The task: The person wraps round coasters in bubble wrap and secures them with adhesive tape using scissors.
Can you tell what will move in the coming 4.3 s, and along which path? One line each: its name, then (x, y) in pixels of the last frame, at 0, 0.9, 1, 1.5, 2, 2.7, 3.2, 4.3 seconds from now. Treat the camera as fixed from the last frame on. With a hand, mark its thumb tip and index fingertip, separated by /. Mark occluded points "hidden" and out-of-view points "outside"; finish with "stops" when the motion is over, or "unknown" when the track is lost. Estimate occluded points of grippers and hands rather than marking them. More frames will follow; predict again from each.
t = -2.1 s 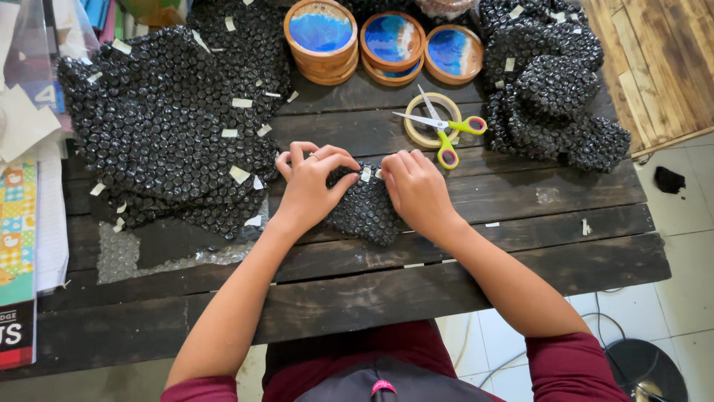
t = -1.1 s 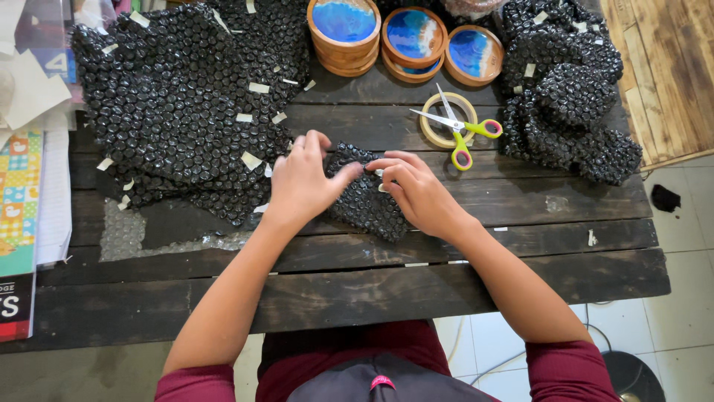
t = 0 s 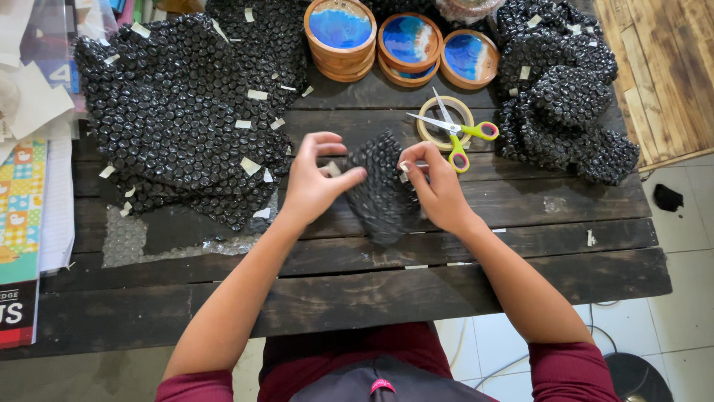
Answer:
coaster wrapped in black bubble wrap: (379, 188) (373, 188) (373, 190) (373, 191) (374, 194) (375, 201) (371, 197) (339, 148)
left hand: (364, 176)/(341, 143) (363, 161)/(348, 141) (363, 163)/(352, 143) (372, 165)/(353, 151) (376, 173)/(354, 157) (375, 169)/(372, 162) (358, 157)/(357, 152) (319, 125)/(316, 136)
right hand: (407, 163)/(406, 165) (405, 175)/(406, 178) (403, 179)/(406, 180) (402, 185)/(404, 183) (396, 186)/(398, 186) (395, 193)/(397, 189) (393, 181)/(398, 181) (391, 220)/(394, 219)

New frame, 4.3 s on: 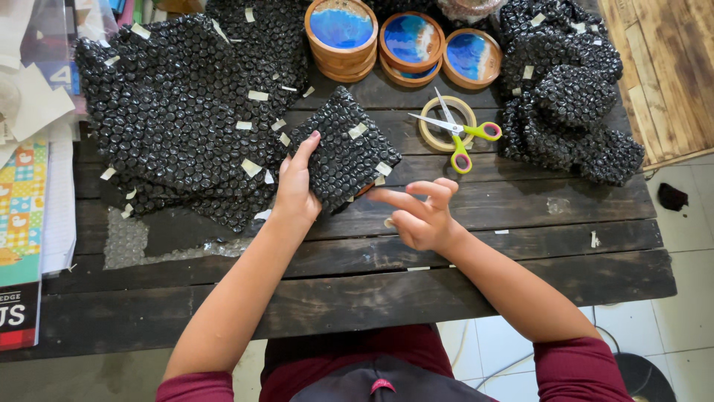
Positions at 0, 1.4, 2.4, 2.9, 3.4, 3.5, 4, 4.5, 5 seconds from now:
coaster wrapped in black bubble wrap: (341, 150) (359, 175) (360, 174) (358, 179) (353, 173) stops
left hand: (321, 127)/(318, 137) (354, 166)/(353, 144) (352, 169)/(350, 135) (358, 175)/(356, 153) (362, 191)/(361, 154) (361, 193)/(361, 158) (360, 210)/(360, 178) (363, 220)/(376, 186) (362, 210)/(371, 201)
right hand: (394, 222)/(396, 221) (386, 181)/(389, 186) (365, 110)/(367, 107) (366, 158)/(366, 160) (381, 153)/(379, 157) (378, 163)/(377, 166) (377, 174)/(376, 175) (418, 152)/(417, 155) (413, 153)/(413, 154)

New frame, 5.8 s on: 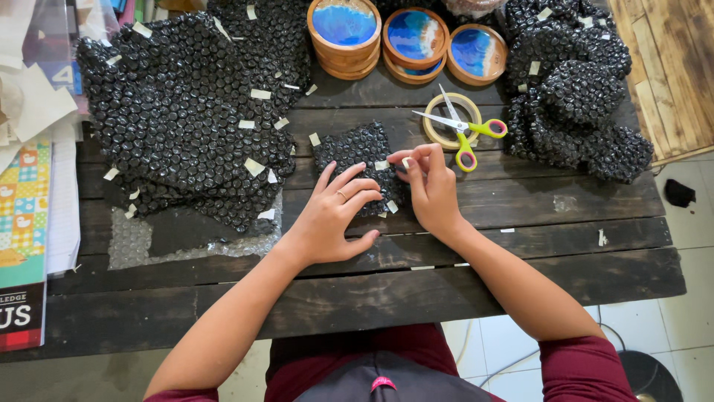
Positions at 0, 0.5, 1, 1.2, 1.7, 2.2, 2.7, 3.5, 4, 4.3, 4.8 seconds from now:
left hand: (375, 232)/(379, 200) (380, 237)/(379, 200) (381, 214)/(387, 190) (378, 202)/(384, 197) (385, 197)/(382, 198) (384, 197)/(383, 198) (385, 199)/(383, 196) (361, 216)/(384, 197) (358, 220)/(372, 193) (347, 221)/(354, 213) (356, 210)/(348, 215)
right hand: (411, 159)/(411, 162) (413, 157)/(411, 161) (421, 146)/(421, 149) (420, 153)/(420, 153) (420, 168)/(421, 170) (405, 184)/(401, 185) (406, 190)/(401, 193) (387, 209)/(379, 205) (381, 209)/(379, 209) stops

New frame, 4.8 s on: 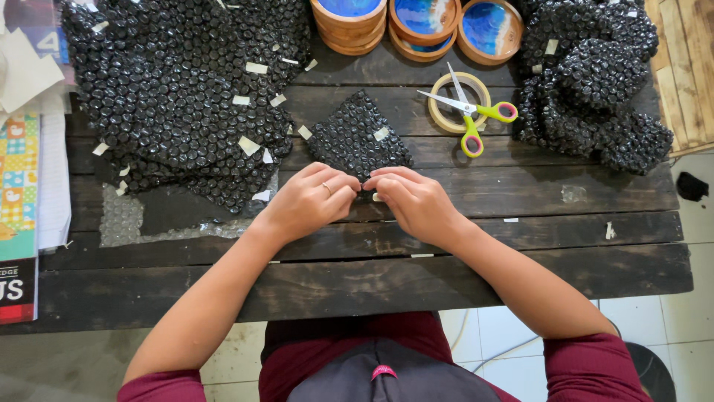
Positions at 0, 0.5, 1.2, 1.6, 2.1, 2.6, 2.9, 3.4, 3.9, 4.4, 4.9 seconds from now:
left hand: (353, 193)/(346, 198) (352, 182)/(348, 182) (350, 183)/(348, 179) (349, 183)/(348, 179) (351, 186)/(347, 182) (351, 186)/(313, 146) (337, 170)/(310, 143) (335, 162)/(309, 136) (342, 158)/(335, 146) (330, 154)/(334, 159) (330, 154)/(335, 158)
right hand: (378, 192)/(378, 194) (380, 190)/(381, 191) (358, 182)/(372, 182) (358, 181)/(370, 182) (361, 181)/(372, 179) (365, 171)/(371, 168) (374, 162)/(375, 159) (387, 160)/(413, 130) (402, 164)/(403, 133) (393, 179)/(395, 143) (383, 179)/(381, 178)

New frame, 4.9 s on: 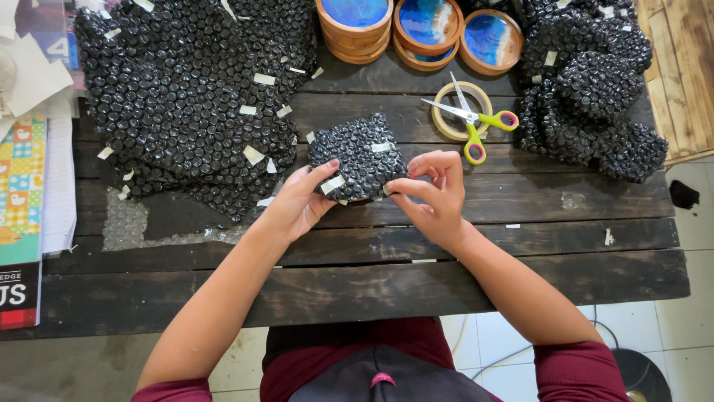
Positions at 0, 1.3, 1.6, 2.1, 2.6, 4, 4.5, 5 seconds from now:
coaster wrapped in black bubble wrap: (357, 157) (358, 160) (355, 154) (354, 156) (353, 158) (380, 193) (386, 199) (385, 203)
left hand: (337, 161)/(341, 166) (316, 163)/(342, 161) (346, 190)/(342, 148) (361, 187)/(339, 161) (363, 187)/(340, 167) (360, 199)/(340, 144) (377, 199)/(384, 167) (374, 201)/(385, 165)
right hand: (390, 186)/(388, 185) (396, 176)/(394, 178) (381, 184)/(386, 172) (376, 194)/(392, 166) (389, 181)/(380, 178) (398, 159)/(407, 151) (397, 161)/(402, 154) (405, 175)/(395, 176)

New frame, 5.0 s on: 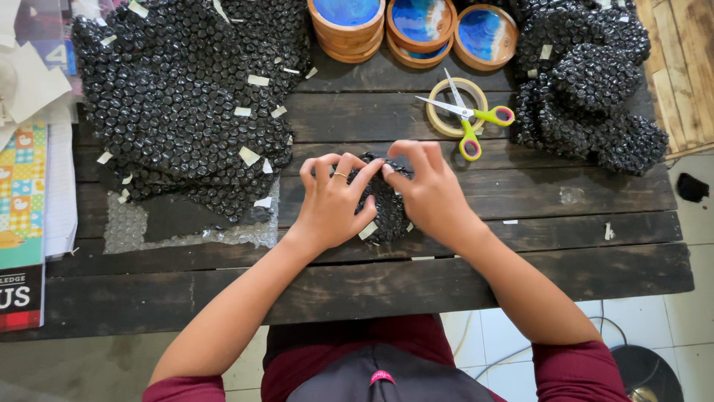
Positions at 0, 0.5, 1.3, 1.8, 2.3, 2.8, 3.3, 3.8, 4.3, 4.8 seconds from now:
yellow-green handled scissors: (466, 114) (466, 114) (470, 119) (479, 99) (448, 112) (445, 113) (456, 116) (496, 114) (445, 163) (435, 140)
roll of masking tape: (456, 107) (456, 107) (456, 107) (456, 107) (448, 109) (450, 120) (455, 125) (464, 129) (436, 92) (453, 108)
left hand: (368, 199)/(378, 162) (397, 132)/(398, 120) (413, 127)/(421, 118) (412, 128)/(420, 120) (435, 132)/(427, 117) (434, 128)/(431, 125) (436, 133)/(429, 138) (440, 132)/(436, 136) (395, 99)/(402, 101) (408, 106)/(415, 105)
right hand: (398, 173)/(388, 174) (405, 188)/(399, 184) (471, 151)/(482, 112) (458, 133)/(483, 99) (446, 145)/(468, 110) (448, 148)/(469, 118) (458, 152)/(477, 115) (489, 152)/(494, 112) (447, 200)/(439, 169) (424, 167)/(429, 161)

